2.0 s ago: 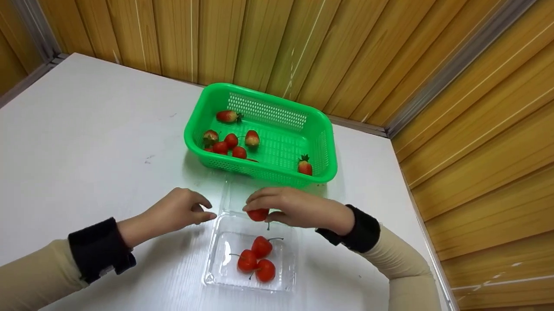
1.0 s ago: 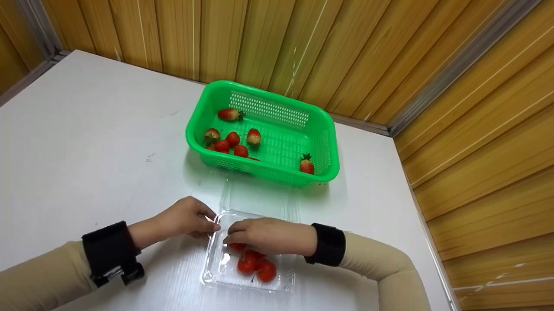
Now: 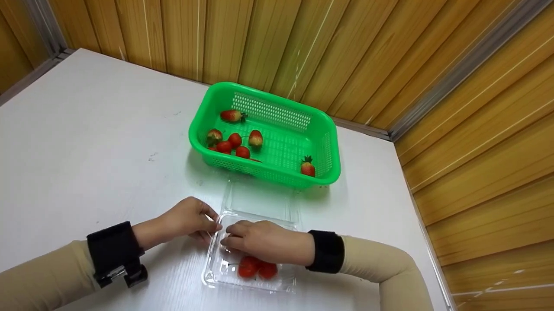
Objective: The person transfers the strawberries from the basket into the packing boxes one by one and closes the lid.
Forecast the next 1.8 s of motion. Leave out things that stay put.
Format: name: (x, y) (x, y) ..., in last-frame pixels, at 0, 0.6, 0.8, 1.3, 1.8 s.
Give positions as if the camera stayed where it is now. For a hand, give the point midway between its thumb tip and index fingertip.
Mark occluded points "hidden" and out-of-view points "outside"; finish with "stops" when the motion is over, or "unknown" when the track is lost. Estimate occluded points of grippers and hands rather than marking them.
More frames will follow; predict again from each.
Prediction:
left hand: (225, 233) (224, 232) (224, 233) (213, 203) (210, 105)
right hand: (238, 249) (246, 247) (250, 248) (262, 220) (271, 153)

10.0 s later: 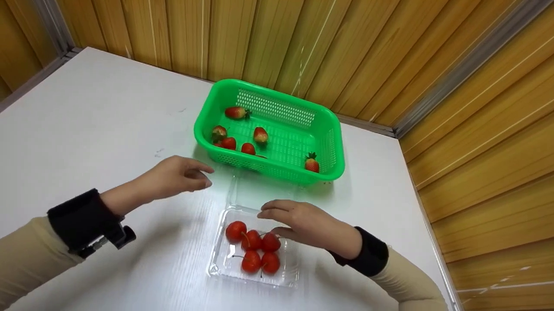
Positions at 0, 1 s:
left hand: (217, 182) (203, 85)
right hand: (270, 229) (288, 113)

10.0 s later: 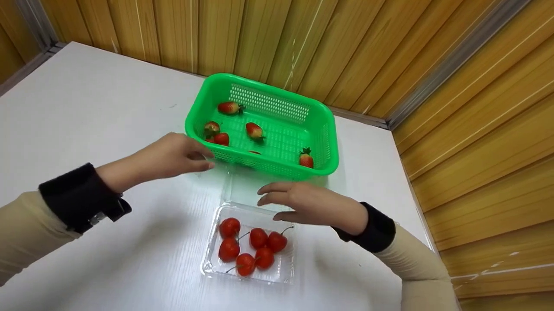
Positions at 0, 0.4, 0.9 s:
left hand: (220, 168) (209, 126) (195, 89)
right hand: (272, 218) (272, 177) (271, 122)

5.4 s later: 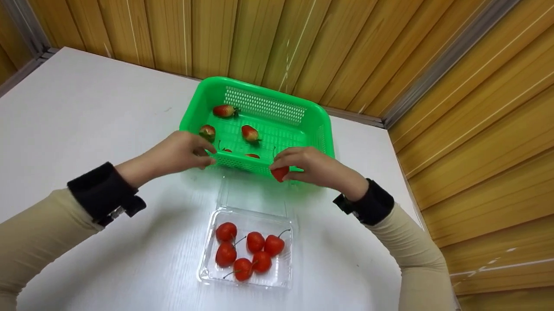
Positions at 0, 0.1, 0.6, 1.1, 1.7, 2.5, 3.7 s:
red cherry: (280, 172) (279, 192) (274, 234) (271, 238) (262, 248) stops
left hand: (219, 165) (218, 182) (217, 220) (221, 223) (223, 225) (223, 226) (198, 78)
right hand: (282, 181) (282, 198) (277, 240) (273, 250) (265, 254) (262, 259) (279, 93)

